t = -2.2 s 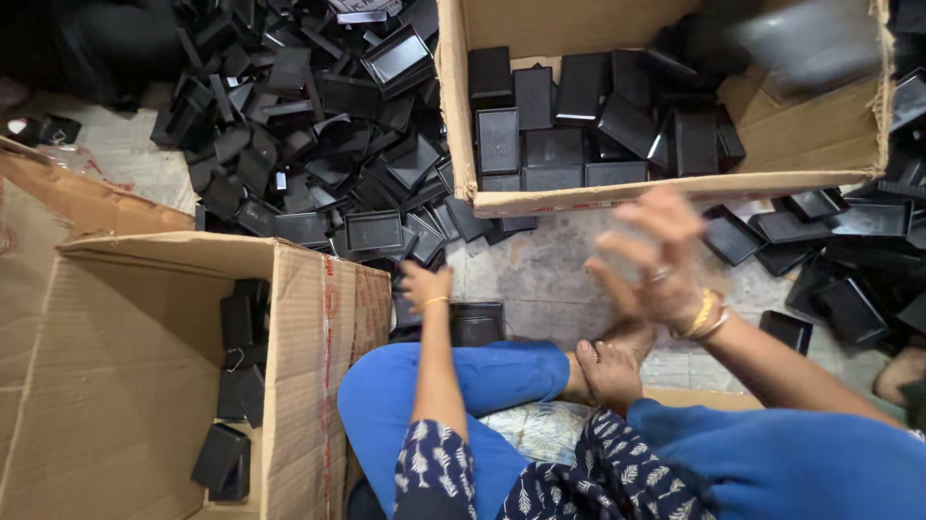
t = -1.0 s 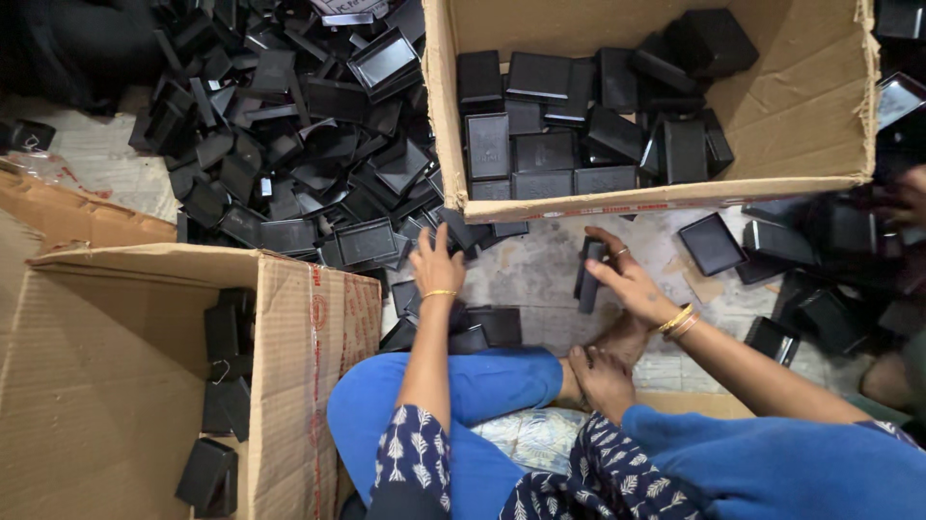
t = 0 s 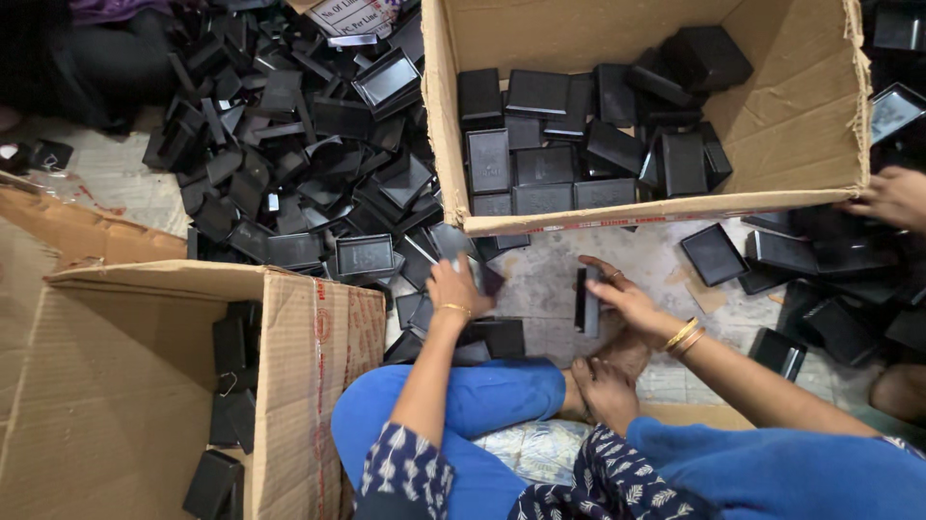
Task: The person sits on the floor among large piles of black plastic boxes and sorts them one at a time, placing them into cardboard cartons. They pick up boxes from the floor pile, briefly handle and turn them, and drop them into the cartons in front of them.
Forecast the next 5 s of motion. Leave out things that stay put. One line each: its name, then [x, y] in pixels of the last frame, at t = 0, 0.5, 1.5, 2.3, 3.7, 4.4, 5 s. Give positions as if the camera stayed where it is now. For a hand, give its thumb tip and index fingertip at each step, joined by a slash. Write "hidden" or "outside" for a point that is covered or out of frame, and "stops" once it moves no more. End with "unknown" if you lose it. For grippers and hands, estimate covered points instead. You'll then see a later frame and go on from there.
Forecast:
black plastic box: [587, 300] [578, 315] [721, 40] [635, 115] stops
black plastic box: hidden hidden [504, 338] [557, 294] [577, 312] stops
ribbed black plastic insert: [466, 260] [571, 313] hidden hidden hidden hidden hidden
left hand: [496, 302]/[461, 246] [563, 363]/[564, 280] [492, 323]/[470, 289] [562, 325]/[541, 288] [497, 350]/[501, 336] stops
right hand: [592, 285]/[581, 265] [594, 285]/[566, 297] [723, 157]/[805, 83] [573, 319]/[573, 263] [573, 322]/[566, 279] stops

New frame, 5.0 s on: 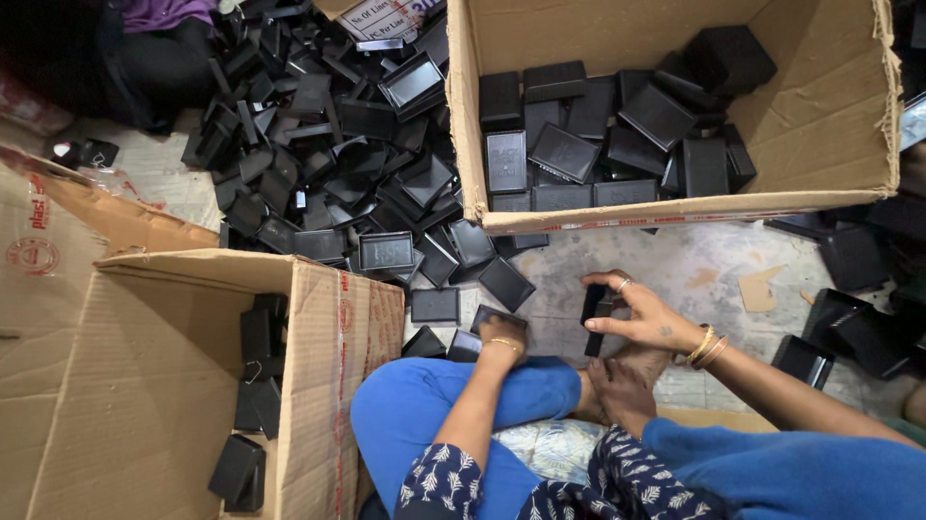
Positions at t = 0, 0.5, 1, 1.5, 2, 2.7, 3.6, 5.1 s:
black plastic box: [595, 318] [595, 318] [596, 319] [595, 319] [597, 315] [618, 310] [588, 337] [644, 240]
ribbed black plastic insert: hidden hidden hidden hidden hidden [428, 249] [571, 332] hidden
left hand: [518, 350]/[518, 332] [507, 358]/[501, 345] [506, 345]/[504, 335] [515, 352]/[512, 335] [553, 312]/[551, 310] [443, 247]/[415, 225] [561, 307]/[556, 290] [550, 316]/[543, 281]
right hand: [590, 327]/[583, 285] [591, 327]/[584, 286] [592, 328]/[584, 286] [591, 328]/[582, 285] [594, 324]/[587, 281] [613, 298]/[612, 251] [602, 322]/[576, 296] [676, 250]/[683, 225]

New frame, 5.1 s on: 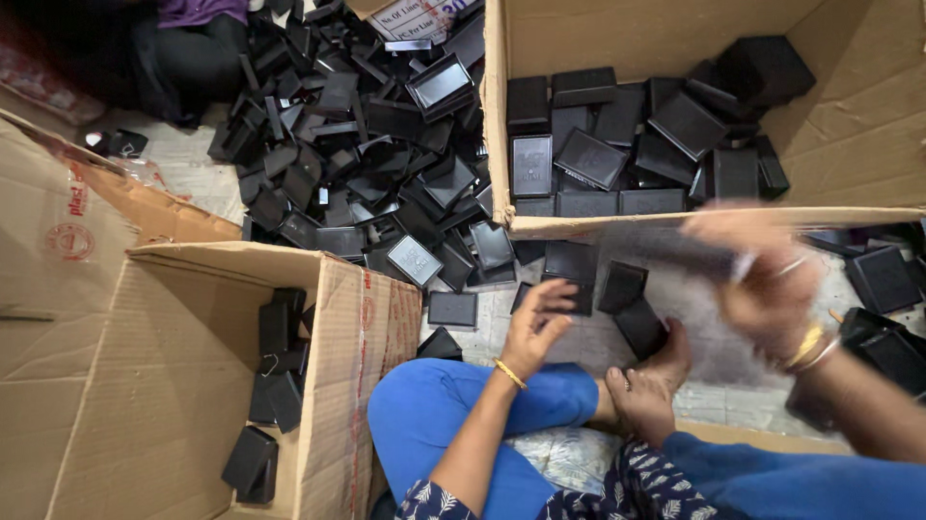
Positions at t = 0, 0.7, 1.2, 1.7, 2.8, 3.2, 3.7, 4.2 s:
black plastic box: [668, 250] [690, 146] stops
black plastic box: [638, 328] [635, 327] [626, 334] [620, 330] [592, 325] [606, 325] [611, 328] [601, 314]
black plastic tray: [524, 299] [524, 299] [524, 299] [524, 299] [524, 299] [521, 304] [512, 318] [512, 318]
ribbed black plastic insert: hidden hidden hidden hidden [563, 293] [573, 319] [580, 301] [591, 306]
left hand: [567, 322]/[561, 287] [529, 289]/[522, 279] [470, 287]/[445, 259] [468, 284]/[446, 242] [568, 311]/[547, 274] [565, 332]/[563, 293] [566, 303]/[560, 289] [608, 315]/[591, 283]
right hand: [703, 261]/[712, 237] [646, 349]/[639, 297] [632, 346]/[628, 301] [617, 362]/[615, 309] [602, 301]/[596, 287] [616, 299]/[616, 287] stops

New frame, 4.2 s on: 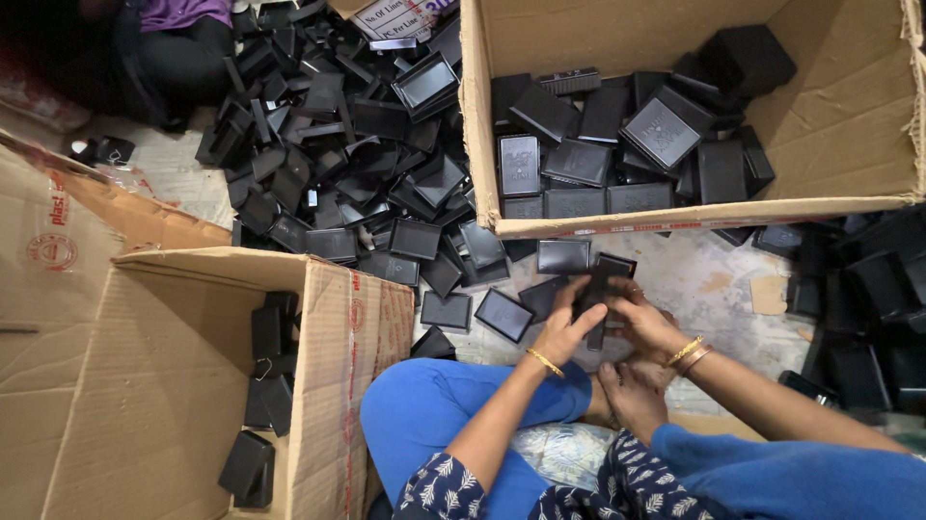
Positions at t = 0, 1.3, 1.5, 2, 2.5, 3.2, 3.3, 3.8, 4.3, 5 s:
black plastic box: [595, 309] [596, 280] [595, 290] [702, 44] [635, 95] stops
black plastic box: [613, 270] [613, 270] [613, 270] [613, 270] [611, 280] [614, 313] [615, 314] [592, 298] [589, 301] [586, 303]
ribbed black plastic insert: hidden hidden hidden hidden hidden [463, 258] [463, 258] [516, 269] [560, 286] [566, 300]
left hand: [600, 309]/[584, 278] [586, 303]/[569, 276] [571, 304]/[564, 281] [463, 259]/[448, 247] [480, 287]/[448, 251] [492, 293]/[485, 260] [490, 290]/[485, 262] [520, 291]/[495, 259] [545, 312]/[543, 282] [565, 339]/[569, 294]
right hand: [610, 299]/[606, 279] [625, 280]/[615, 272] [620, 278]/[610, 265] [680, 219]/[707, 194] [628, 342]/[608, 297] [624, 345]/[623, 317] [627, 347]/[624, 313] [597, 306]/[606, 269] [610, 296]/[607, 262] [620, 303]/[607, 259]

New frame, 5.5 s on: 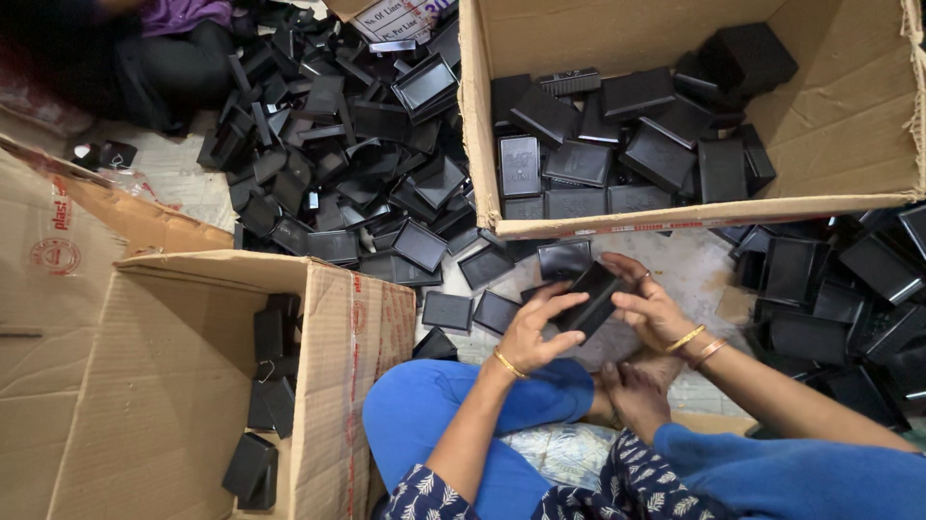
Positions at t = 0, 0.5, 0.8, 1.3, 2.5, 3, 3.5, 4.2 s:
black plastic box: [586, 300] [572, 291] [728, 85] [680, 119] stops
black plastic box: hidden hidden [569, 300] [563, 293] [625, 286] [621, 293] [608, 330] [604, 307]
ribbed black plastic insert: hidden hidden hidden hidden hidden [485, 264] [579, 333] [584, 297]
left hand: [579, 342]/[580, 295] [559, 313]/[549, 283] [538, 298]/[522, 263] [547, 316]/[547, 280] [466, 263]/[442, 244] [498, 290]/[487, 277] [571, 303]/[562, 298] [589, 324]/[573, 278]
right hand: [618, 295]/[607, 259] [603, 302]/[601, 278] [723, 190]/[790, 143] [601, 305]/[596, 277] [632, 288]/[631, 250] [631, 285]/[624, 257] [609, 309]/[583, 292] [614, 296]/[605, 266]

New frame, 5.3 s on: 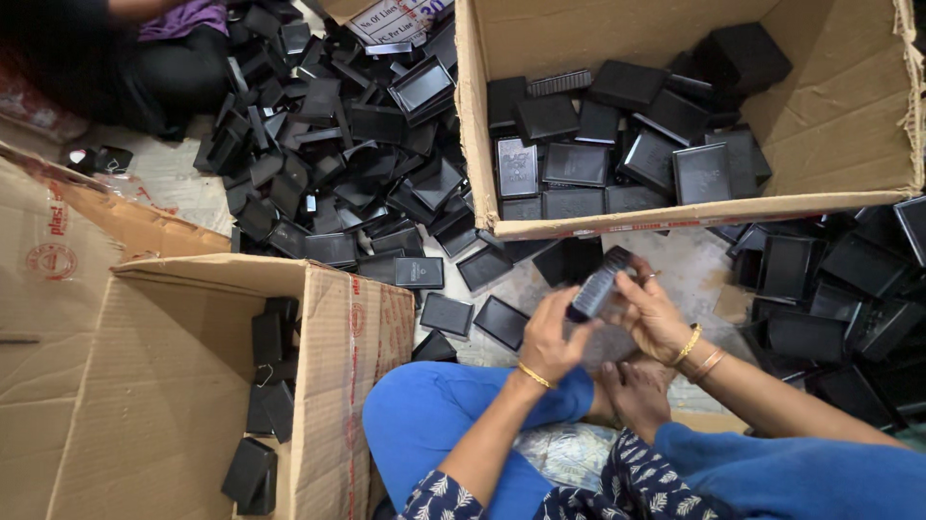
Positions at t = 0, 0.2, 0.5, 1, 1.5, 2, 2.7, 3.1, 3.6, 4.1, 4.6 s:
black plastic box: [599, 286] [589, 287] [609, 272] [751, 55] [680, 95] stops
black plastic box: [582, 256] [582, 256] [582, 256] [582, 256] [589, 266] [623, 274] [596, 283] [591, 294] [591, 302] [590, 317] [618, 327]
ribbed black plastic insert: hidden hidden hidden hidden hidden hidden hidden [471, 265] [472, 276] [541, 310] [570, 311]
left hand: [596, 323]/[574, 285] [569, 313]/[560, 288] [556, 309]/[546, 280] [510, 291]/[496, 266] [492, 304]/[476, 291] [493, 296]/[469, 287] [498, 300]/[468, 284] [480, 284]/[460, 277] [500, 298]/[474, 289] [536, 338]/[524, 320] [578, 353]/[563, 280]
right hand: [624, 278]/[621, 256] [615, 278]/[604, 262] [667, 286]/[650, 255] [599, 312]/[576, 277] [594, 327]/[579, 284] [631, 308]/[609, 289] [596, 304]/[601, 246] [584, 307]/[594, 244] [582, 313]/[585, 256] [585, 321]/[576, 274] [629, 282]/[578, 267]

